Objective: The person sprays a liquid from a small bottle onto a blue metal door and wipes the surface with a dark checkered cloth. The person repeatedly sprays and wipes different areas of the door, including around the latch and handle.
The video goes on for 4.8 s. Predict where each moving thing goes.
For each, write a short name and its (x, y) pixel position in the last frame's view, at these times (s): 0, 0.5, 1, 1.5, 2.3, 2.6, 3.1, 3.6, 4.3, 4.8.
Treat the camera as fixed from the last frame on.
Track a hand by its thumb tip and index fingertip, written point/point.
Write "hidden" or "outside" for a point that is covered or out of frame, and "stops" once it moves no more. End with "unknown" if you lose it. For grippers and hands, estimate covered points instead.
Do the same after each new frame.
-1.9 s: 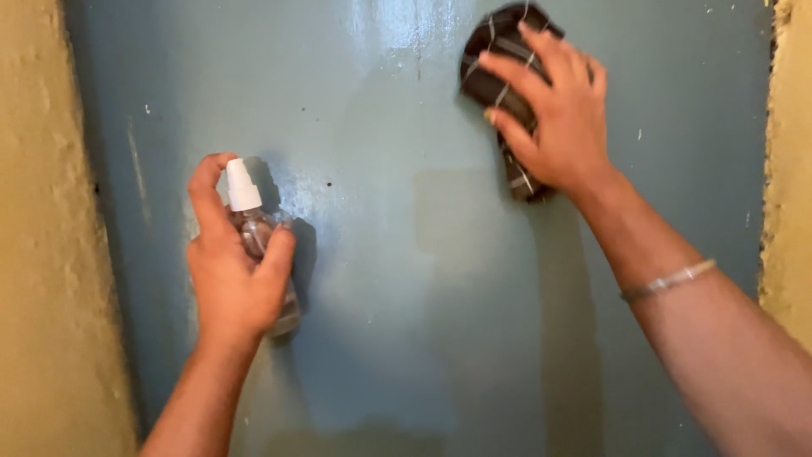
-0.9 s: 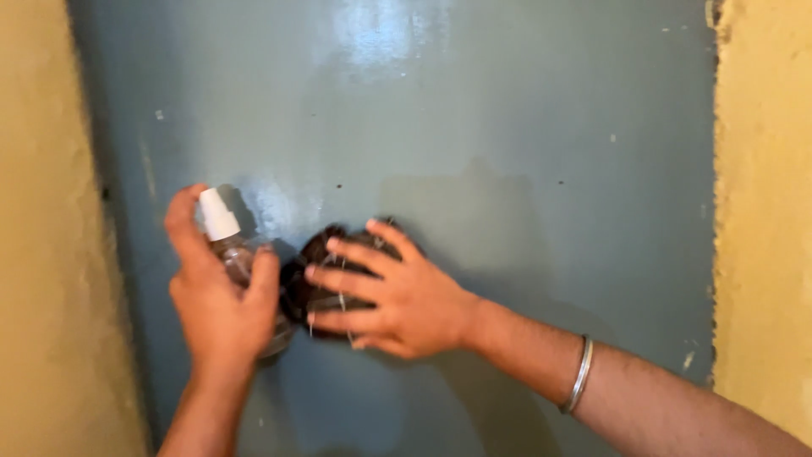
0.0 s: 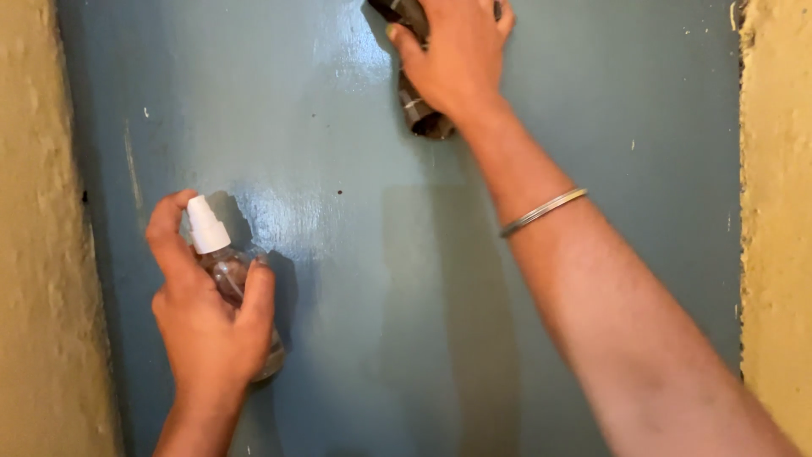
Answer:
dark checkered cloth: (325, 216) (276, 196) (496, 77) (523, 98) (367, 76) (493, 71) (521, 164) (302, 234) (577, 165) (400, 216)

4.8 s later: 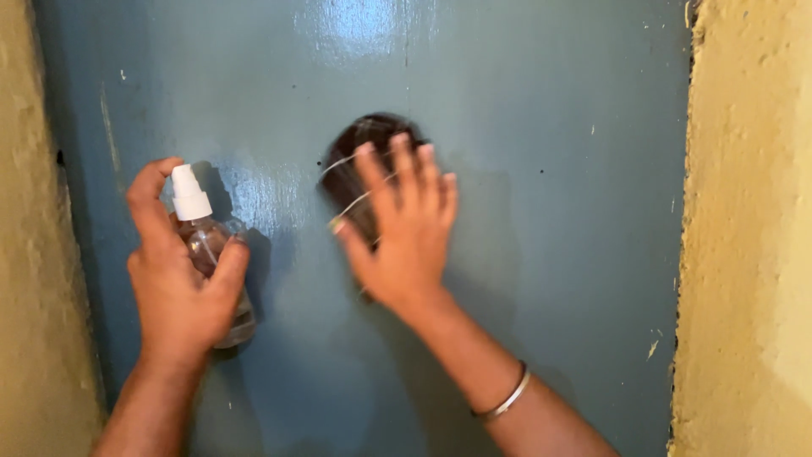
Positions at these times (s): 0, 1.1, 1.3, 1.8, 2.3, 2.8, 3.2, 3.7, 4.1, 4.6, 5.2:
small clear spray bottle with white nozzle: (213, 255) (205, 258) (202, 254) (203, 256) (205, 255) (194, 254) (205, 256) (207, 255) (207, 255) (205, 253) (212, 248)
dark checkered cloth: (376, 190) (332, 106) (300, 190) (336, 231) (375, 62) (283, 206) (431, 185) (421, 127) (249, 176) (304, 132) (439, 107)
left hand: (232, 238)/(168, 167) (224, 239)/(158, 169) (222, 239)/(158, 171) (222, 238)/(160, 167) (225, 239)/(162, 170) (217, 235)/(148, 167) (222, 243)/(159, 177) (228, 242)/(167, 176) (228, 240)/(159, 179) (227, 237)/(160, 175) (231, 231)/(171, 167)
right hand: (340, 225)/(369, 153) (311, 149)/(307, 70) (299, 243)/(268, 173) (363, 264)/(296, 235) (337, 56)/(358, 14) (297, 264)/(246, 210) (434, 220)/(407, 161) (375, 141)/(417, 76) (258, 227)/(216, 173) (299, 170)/(268, 94) (417, 84)/(451, 70)

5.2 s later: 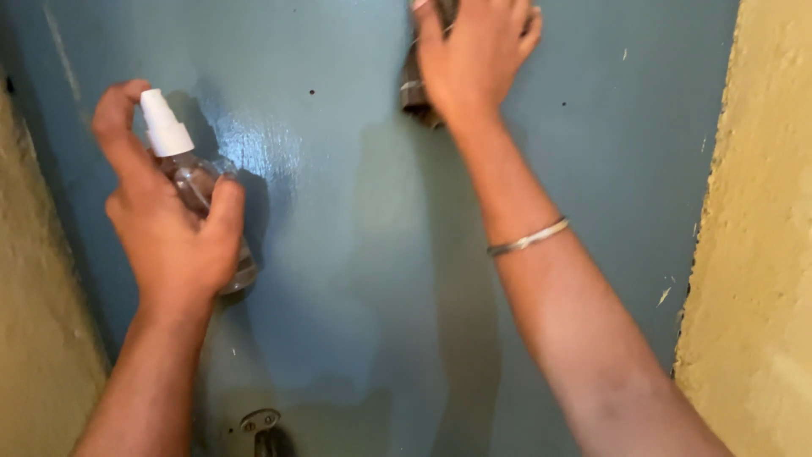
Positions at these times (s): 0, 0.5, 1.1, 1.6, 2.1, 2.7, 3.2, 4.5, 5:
dark checkered cloth: (447, 32) (302, 188) (547, 59) (370, 21) (266, 43) (588, 26) (435, 6) (520, 86) (274, 170)
left hand: (218, 174)/(140, 97) (209, 187)/(136, 101) (216, 186)/(141, 106) (217, 182)/(139, 109) (215, 181)/(130, 107) (217, 188)/(128, 106) (217, 186)/(131, 105) (214, 186)/(131, 110) (210, 183)/(126, 114)
right hand: (421, 3)/outside (311, 247)/(253, 189) (526, 65)/outside (325, 20)/outside (276, 100)/outside (568, 25)/outside (381, 5)/outside (482, 85)/(535, 28) (277, 233)/(229, 159)

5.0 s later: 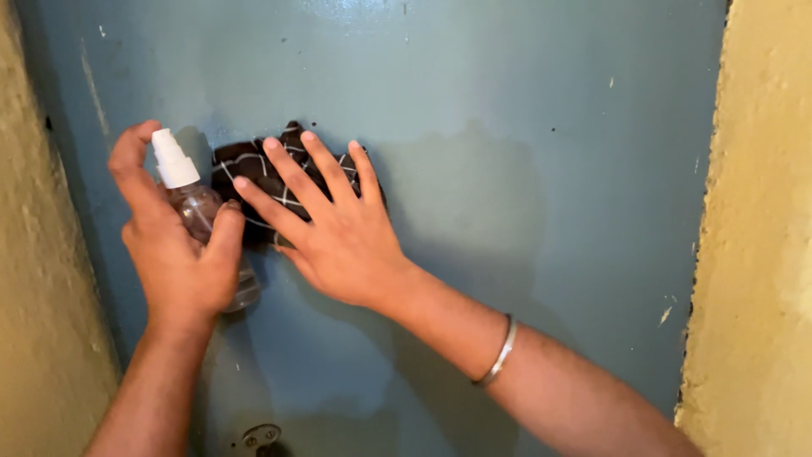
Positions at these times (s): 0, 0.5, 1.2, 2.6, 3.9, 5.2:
small clear spray bottle with white nozzle: (204, 220) (205, 218) (204, 217) (197, 223) (416, 171) (415, 171)
dark checkered cloth: (282, 190) (469, 100) (415, 119) (519, 133) (667, 83) (649, 101)
left hand: (223, 203)/(150, 142) (225, 203)/(154, 138) (224, 205)/(152, 142) (219, 209)/(151, 148) (426, 162)/(396, 86) (423, 163)/(394, 90)
right hand: (283, 249)/(240, 181) (441, 107)/(459, 37) (374, 138)/(417, 73) (476, 139)/(537, 85) (645, 79)/(699, 29) (622, 107)/(671, 48)

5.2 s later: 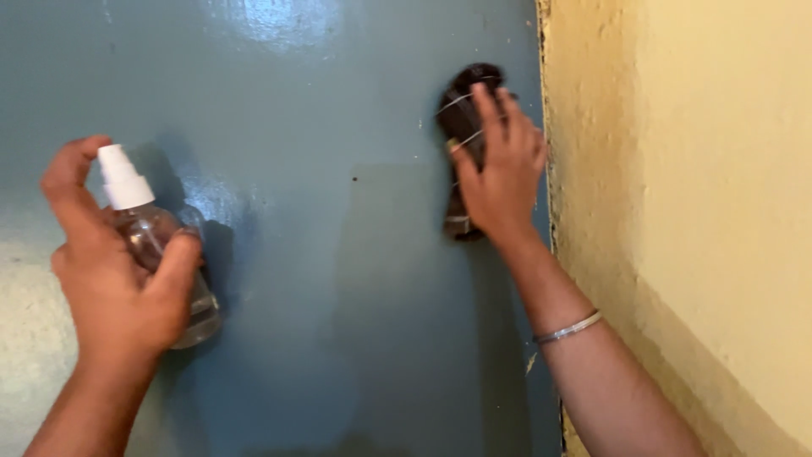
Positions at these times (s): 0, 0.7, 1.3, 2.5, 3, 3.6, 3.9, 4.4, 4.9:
small clear spray bottle with white nozzle: (156, 245) (158, 241) (67, 213) (57, 220) (61, 223) (72, 224) (66, 226) stops
dark checkered cloth: (473, 142) (249, 139) (492, 102) (347, 69) (488, 120) (321, 31) (150, 122) (355, 79) (451, 106)
left hand: (176, 232)/(96, 150) (179, 224)/(95, 138) (85, 200)/outside (77, 209)/outside (82, 206)/outside (93, 205)/outside (87, 204)/outside (77, 206)/outside (79, 203)/outside
right hand: (452, 148)/(480, 88) (249, 193)/(199, 117) (472, 94)/(517, 50) (327, 91)/(308, 15) (475, 114)/(505, 68) (270, 52)/outside (150, 184)/(72, 104) (341, 101)/(336, 19) (423, 104)/(465, 54)

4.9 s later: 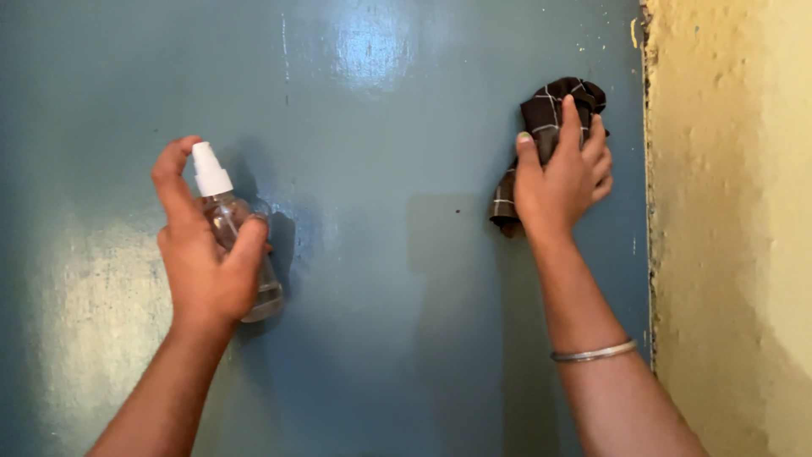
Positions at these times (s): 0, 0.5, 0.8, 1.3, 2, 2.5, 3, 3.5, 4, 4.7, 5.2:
small clear spray bottle with white nozzle: (233, 231) (241, 231) (234, 238) (112, 234) (114, 246) (110, 247) (103, 247) (97, 244) (103, 248) (97, 247) (92, 248)
dark checkered cloth: (548, 147) (388, 71) (292, 123) (381, 199) (425, 46) (281, 35) (133, 131) (418, 91) (445, 102) (176, 148) (382, 155)
left hand: (246, 217)/(191, 144) (257, 218)/(194, 142) (248, 227)/(187, 147) (125, 221)/(52, 145) (130, 231)/(49, 152) (127, 230)/(42, 154) (118, 228)/(28, 152) (115, 226)/(33, 160) (124, 229)/(34, 156) (115, 226)/(27, 162) (108, 231)/(25, 167)
right hand: (521, 144)/(567, 99) (353, 91)/(373, 19) (276, 175)/(241, 101) (386, 247)/(345, 199) (388, 39)/outside (220, 43)/outside (152, 194)/(77, 145) (396, 85)/(401, 34) (406, 111)/(442, 52) (176, 205)/(114, 137) (370, 187)/(349, 119)

